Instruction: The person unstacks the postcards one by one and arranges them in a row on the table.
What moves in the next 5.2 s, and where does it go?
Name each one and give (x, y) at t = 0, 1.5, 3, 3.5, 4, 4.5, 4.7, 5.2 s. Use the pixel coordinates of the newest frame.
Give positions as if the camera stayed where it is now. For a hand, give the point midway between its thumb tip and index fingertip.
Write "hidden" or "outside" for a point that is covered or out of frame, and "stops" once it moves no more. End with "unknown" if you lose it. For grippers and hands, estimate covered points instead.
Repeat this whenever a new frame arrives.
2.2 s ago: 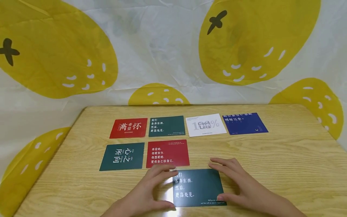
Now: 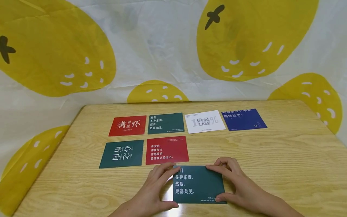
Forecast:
dark green postcard with white text: (199, 184) (204, 164) (219, 149) (218, 149) stops
left hand: (184, 188) (187, 169) (206, 152) (205, 153) stops
right hand: (213, 183) (225, 171) (240, 153) (238, 153) (237, 153) stops

